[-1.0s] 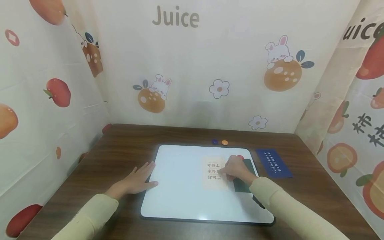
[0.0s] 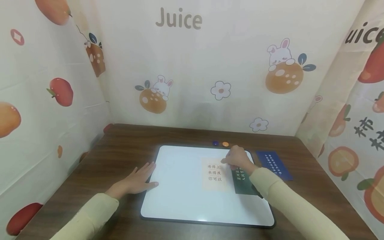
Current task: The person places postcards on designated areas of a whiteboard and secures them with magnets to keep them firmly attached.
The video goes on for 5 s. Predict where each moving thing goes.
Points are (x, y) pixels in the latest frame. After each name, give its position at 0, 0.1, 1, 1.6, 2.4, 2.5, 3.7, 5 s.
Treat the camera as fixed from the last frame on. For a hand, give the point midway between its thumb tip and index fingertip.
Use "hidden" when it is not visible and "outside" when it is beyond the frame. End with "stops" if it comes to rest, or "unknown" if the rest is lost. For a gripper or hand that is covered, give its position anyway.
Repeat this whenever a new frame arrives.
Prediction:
orange round magnet: (226, 144) (226, 144) (226, 144) (226, 144) (225, 144) (224, 144) (224, 143) (219, 149)
right hand: (225, 163) (225, 160) (230, 144) (230, 143) (226, 144) (226, 145) (225, 144) (221, 149)

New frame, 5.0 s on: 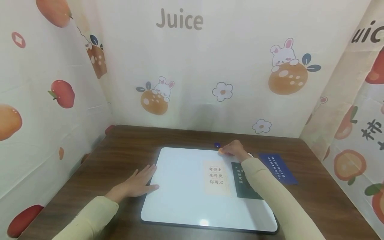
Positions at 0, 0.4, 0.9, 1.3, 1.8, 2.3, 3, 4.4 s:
orange round magnet: (221, 151) (218, 156) (215, 158) stops
right hand: (222, 151) (220, 155) (216, 157) (214, 158) (214, 159) (213, 159) (213, 159) (224, 156)

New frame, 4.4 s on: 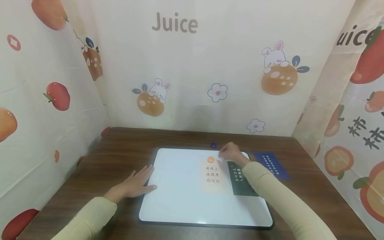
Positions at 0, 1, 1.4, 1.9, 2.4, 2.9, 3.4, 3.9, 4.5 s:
right hand: (220, 155) (237, 154) (246, 154) (253, 157) (261, 158) (269, 159) (274, 160) (276, 162) (278, 164)

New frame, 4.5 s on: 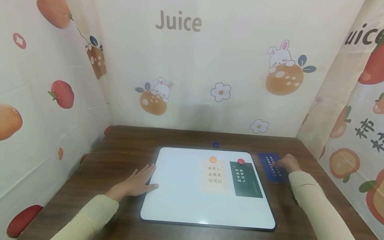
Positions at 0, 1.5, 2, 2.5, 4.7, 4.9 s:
dark blue postcard: (275, 167) (279, 170) (276, 171) hidden (239, 167) (235, 167)

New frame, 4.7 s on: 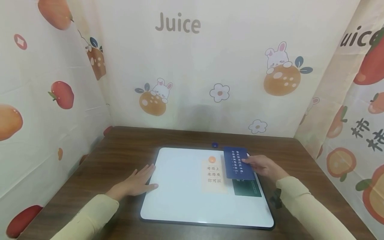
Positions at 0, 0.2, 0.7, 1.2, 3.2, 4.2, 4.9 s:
dark blue postcard: (239, 163) (235, 164) (228, 162) (222, 162) hidden (185, 169) (184, 171)
right hand: (244, 160) (241, 160) (234, 159) (228, 159) unknown

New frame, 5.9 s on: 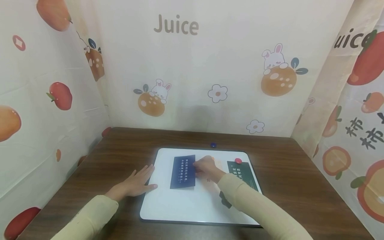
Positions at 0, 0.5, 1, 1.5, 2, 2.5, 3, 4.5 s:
right hand: (196, 167) (197, 166) (197, 169) (197, 167) (197, 166) (198, 164) (202, 153) (217, 141)

